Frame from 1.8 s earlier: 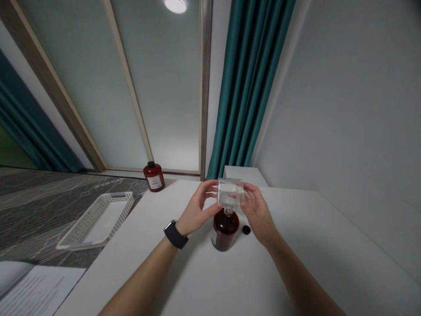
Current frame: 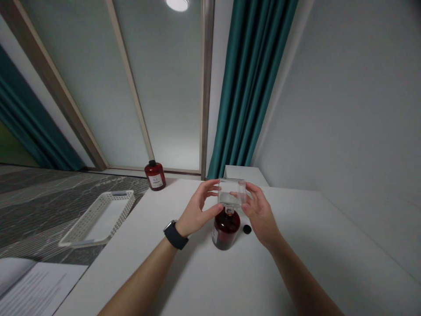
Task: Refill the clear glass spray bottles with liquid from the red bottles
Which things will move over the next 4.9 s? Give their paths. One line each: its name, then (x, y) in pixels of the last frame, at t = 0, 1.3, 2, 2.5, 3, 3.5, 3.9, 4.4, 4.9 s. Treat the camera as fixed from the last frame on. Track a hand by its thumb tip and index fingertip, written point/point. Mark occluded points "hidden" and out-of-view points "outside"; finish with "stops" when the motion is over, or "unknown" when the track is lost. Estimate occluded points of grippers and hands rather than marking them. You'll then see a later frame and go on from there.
left hand: (224, 205)/(220, 182) (223, 207)/(220, 180) (223, 209)/(220, 180) (224, 209)/(221, 180) (223, 209)/(223, 179) (222, 212)/(224, 180) stops
right hand: (242, 202)/(244, 186) (242, 204)/(244, 185) (243, 205)/(245, 185) (243, 206)/(245, 186) (243, 207)/(244, 181) (243, 209)/(245, 183) (244, 211)/(247, 185) stops

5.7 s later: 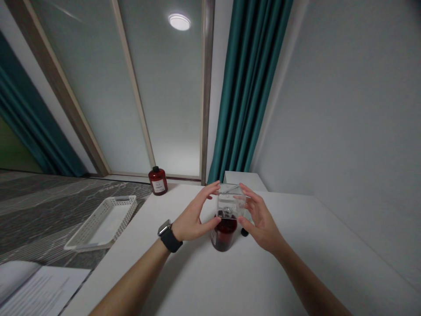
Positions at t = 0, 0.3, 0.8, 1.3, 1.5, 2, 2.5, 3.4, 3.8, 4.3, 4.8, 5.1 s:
clear square glass bottle: (230, 201) (231, 201) (231, 202) (229, 197) (229, 196) (229, 198) (230, 202) (230, 203) (230, 203) (229, 196) (226, 196) (224, 194)
left hand: (219, 219)/(221, 187) (219, 219)/(222, 188) (219, 219)/(222, 189) (220, 210)/(221, 184) (221, 205)/(220, 185) (221, 210)/(221, 184) (218, 220)/(223, 188) (217, 222)/(223, 192) (218, 221)/(224, 190) (222, 204)/(222, 185) (220, 191)/(221, 190) (219, 205)/(219, 177)
right hand: (240, 216)/(242, 193) (240, 217)/(242, 194) (239, 217)/(242, 195) (236, 207)/(239, 186) (236, 203)/(238, 186) (236, 209)/(240, 187) (238, 219)/(242, 196) (239, 220)/(242, 199) (238, 219)/(241, 196) (237, 202)/(238, 187) (234, 196)/(233, 188) (231, 188)/(230, 184)

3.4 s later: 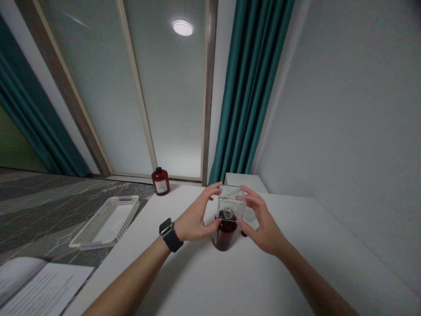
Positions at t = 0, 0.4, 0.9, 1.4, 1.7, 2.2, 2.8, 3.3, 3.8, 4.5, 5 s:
clear square glass bottle: (231, 203) (231, 203) (230, 197) (227, 196) (226, 195) (214, 193) (195, 212) (198, 213) stops
black bottle cap: (244, 234) (244, 234) (244, 234) (244, 234) (244, 234) (244, 234) (244, 234) (245, 231) (248, 217) (243, 214) (229, 210)
left hand: (218, 221)/(224, 192) (219, 220)/(225, 190) (223, 204)/(223, 186) (221, 191)/(222, 191) (220, 205)/(220, 178) (211, 206)/(209, 182) (195, 219)/(192, 203) (195, 219)/(192, 203) (196, 217)/(195, 200) (235, 233)/(228, 206) (232, 234)/(229, 211)
right hand: (239, 219)/(242, 199) (238, 218)/(242, 196) (237, 203)/(238, 188) (235, 197)/(234, 189) (232, 189)/(231, 185) (237, 195)/(230, 192) (248, 223)/(241, 221) (244, 234)/(240, 232) (245, 218)/(243, 216) (245, 213)/(246, 216) (232, 212)/(229, 213)

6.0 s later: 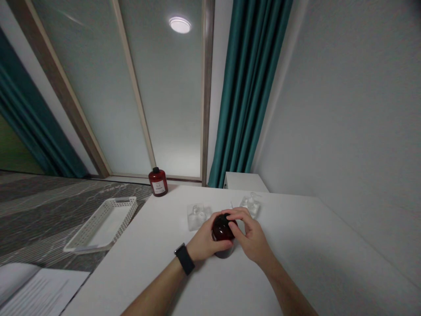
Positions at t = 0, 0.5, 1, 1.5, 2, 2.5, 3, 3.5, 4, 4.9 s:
black bottle cap: (226, 218) (225, 218) (226, 219) (226, 220) (226, 219) (228, 220) (226, 221) (226, 223) (229, 223) (234, 227)
left hand: (231, 245)/(232, 214) (225, 238)/(222, 218) (224, 238)/(222, 218) (224, 238)/(222, 218) (225, 238)/(222, 217) (222, 219)/(222, 218) (220, 234)/(227, 211) (235, 250)/(231, 219) (239, 250)/(228, 218) (239, 259)/(236, 226)
right hand: (231, 222)/(228, 221) (230, 223)/(228, 221) (236, 220)/(232, 216) (236, 221)/(231, 211) (232, 223)/(228, 213) (230, 223)/(226, 215) (231, 224)/(225, 210) (218, 236)/(210, 193) (222, 223)/(214, 199) (226, 226)/(227, 196)

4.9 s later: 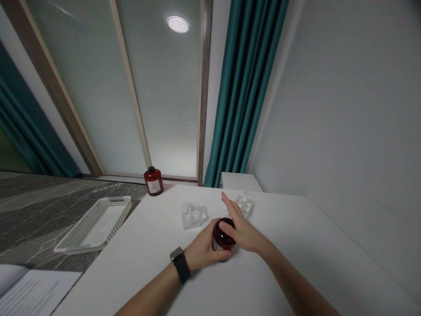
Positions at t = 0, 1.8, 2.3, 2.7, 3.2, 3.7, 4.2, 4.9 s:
clear square glass bottle: (193, 216) (193, 216) (193, 216) (193, 216) (193, 216) (189, 215) (173, 219) (166, 217)
red bottle with white label: (224, 237) hidden (223, 241) (221, 241) (221, 241) (220, 239) (216, 224) (181, 188)
black bottle cap: (227, 224) hidden (226, 225) (224, 225) (224, 225) (223, 224) (220, 208) (181, 175)
left hand: (231, 255)/(229, 224) (230, 230)/(219, 227) (227, 222)/(227, 218) (218, 223)/(221, 221) (196, 218)/(199, 225) (187, 223)/(187, 204) (170, 228)/(175, 211) (164, 236)/(168, 216)

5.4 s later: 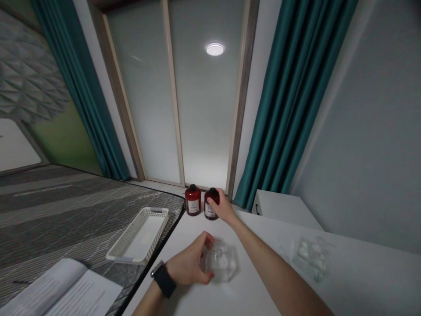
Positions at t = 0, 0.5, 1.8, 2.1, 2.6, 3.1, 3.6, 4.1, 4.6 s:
clear square glass bottle: (220, 262) (221, 263) (280, 300) (286, 294) (281, 279) (282, 287) (305, 314) outside outside
white spray pump with tube: (284, 252) (284, 252) (284, 252) (285, 257) (308, 265) (305, 277) (295, 282) (286, 278) (282, 274)
left hand: (209, 278)/(213, 248) (209, 277)/(213, 248) (251, 295)/(252, 267) (260, 290)/(261, 262) (252, 273)/(259, 247) (257, 280)/(264, 249) (280, 308)/(280, 266) outside/(276, 269) outside/(275, 268)
right hand: (209, 199)/(212, 190) (220, 202)/(221, 189) (288, 281)/(280, 260) (293, 285)/(285, 272) (330, 282)/(321, 268) (330, 292)/(320, 281) (309, 296)/(298, 278) (300, 292)/(295, 267) (307, 310)/(292, 261)

